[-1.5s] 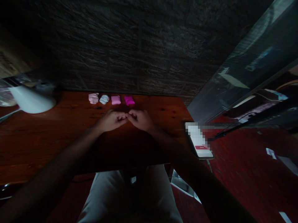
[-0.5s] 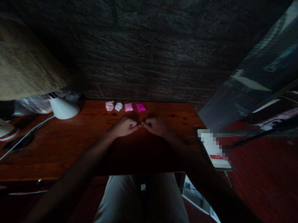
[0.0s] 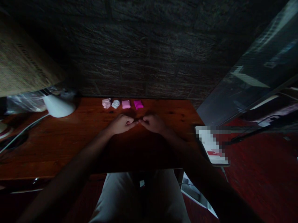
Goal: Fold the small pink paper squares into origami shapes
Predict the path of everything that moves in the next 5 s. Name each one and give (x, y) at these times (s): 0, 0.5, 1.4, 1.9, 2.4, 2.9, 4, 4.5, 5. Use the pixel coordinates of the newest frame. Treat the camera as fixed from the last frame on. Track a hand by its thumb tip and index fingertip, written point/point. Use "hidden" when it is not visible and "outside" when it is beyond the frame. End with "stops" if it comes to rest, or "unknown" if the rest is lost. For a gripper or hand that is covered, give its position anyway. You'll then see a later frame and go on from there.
light pink drawstring pouch: (106, 103) (106, 103) (106, 103) (105, 103) (101, 103) (107, 99) (138, 114) (142, 112) (141, 114)
left hand: (137, 124)/(126, 127) (137, 123)/(126, 127) (118, 108)/(117, 108) (109, 108)/(109, 102) (101, 104)/(101, 101) (98, 97)/(100, 98) (140, 104)/(139, 106) (144, 107)/(143, 113) (143, 109)/(142, 114)
right hand: (139, 121)/(143, 127) (139, 122)/(143, 128) (139, 122)/(145, 128) (139, 122)/(145, 128) (138, 122)/(144, 128) (139, 118)/(145, 125) (138, 112)/(140, 117) (142, 108)/(141, 115) (139, 115)/(140, 118)

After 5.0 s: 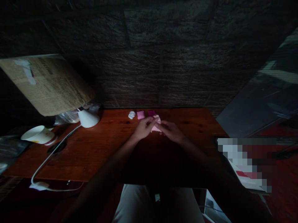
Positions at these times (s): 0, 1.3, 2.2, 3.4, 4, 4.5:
light pink drawstring pouch: (156, 124) (159, 121) (162, 124) (160, 127) (160, 130) (160, 130)
left hand: (158, 119)/(157, 124) (160, 120)/(158, 126) (161, 122)/(158, 132) (166, 134)/(163, 138) (163, 126)/(159, 132) (163, 128)/(159, 133)
right hand: (154, 125)/(154, 128) (160, 116)/(161, 126) (162, 116)/(161, 129) (160, 120)/(162, 131) (161, 118)/(166, 131) (161, 120)/(166, 130)

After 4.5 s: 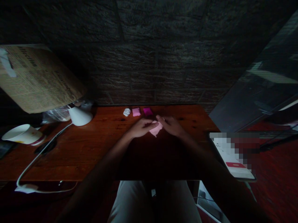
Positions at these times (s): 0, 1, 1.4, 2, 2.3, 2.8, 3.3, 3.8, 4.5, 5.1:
light pink drawstring pouch: (156, 128) (154, 125) (154, 126) (156, 120) (155, 121) (152, 121) (153, 120) (156, 115) stops
left hand: (158, 126)/(154, 131) (157, 122)/(157, 126) (157, 121)/(156, 127) (156, 119)/(157, 120) (156, 122)/(156, 122) (152, 113)/(154, 118) (152, 113)/(154, 117) (154, 115)/(155, 122) (155, 118)/(154, 123) (153, 113)/(155, 123)
right hand: (156, 117)/(162, 127) (156, 117)/(158, 127) (157, 116)/(161, 128) (160, 111)/(164, 124) (159, 111)/(164, 125) (155, 116)/(160, 129) (156, 116)/(159, 129) (159, 112)/(162, 125) stops

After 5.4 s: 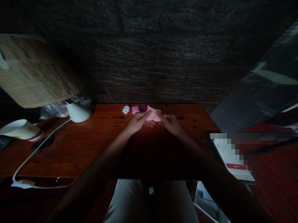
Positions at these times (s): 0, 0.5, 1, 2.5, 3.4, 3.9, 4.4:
light pink drawstring pouch: (154, 115) (151, 120) (150, 118) (151, 118) (151, 116) (151, 115) (150, 118)
left hand: (152, 111)/(154, 122) (152, 111)/(154, 121) (152, 112)/(152, 122) (154, 114)/(156, 120) (155, 116)/(156, 124) (155, 120)/(154, 127) (155, 116)/(156, 120)

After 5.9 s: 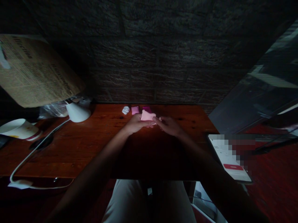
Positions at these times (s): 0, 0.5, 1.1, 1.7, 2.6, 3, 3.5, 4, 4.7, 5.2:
left hand: (155, 123)/(154, 120) (154, 119)/(154, 116) (153, 118)/(152, 115) (152, 118)/(152, 115) (152, 116)/(152, 114) (152, 117)/(150, 116) (154, 116)/(150, 121) (152, 113)/(150, 117) (154, 118)/(151, 118) (153, 117)/(151, 116)
right hand: (152, 117)/(160, 127) (153, 119)/(153, 114) (153, 122)/(152, 115) (152, 121)/(152, 116) (152, 121)/(151, 118) (150, 126)/(149, 113) (152, 125)/(151, 120) (152, 123)/(150, 121) stops

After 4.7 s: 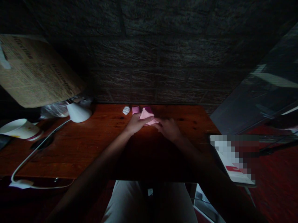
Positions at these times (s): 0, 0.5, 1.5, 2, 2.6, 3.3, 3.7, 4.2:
light pink drawstring pouch: (148, 116) (147, 117) (146, 114) (144, 113) (131, 107) (145, 113) stops
left hand: (154, 119)/(152, 119) (154, 118)/(152, 117) (152, 117)/(151, 115) (150, 110)/(149, 110) (134, 102)/(134, 104) (151, 114)/(149, 112) stops
right hand: (153, 125)/(151, 122) (154, 124)/(150, 122) (151, 122)/(150, 122) (154, 116)/(153, 118) (160, 111)/(158, 111) (164, 108)/(163, 106) (155, 115)/(155, 116) (152, 120)/(151, 119)

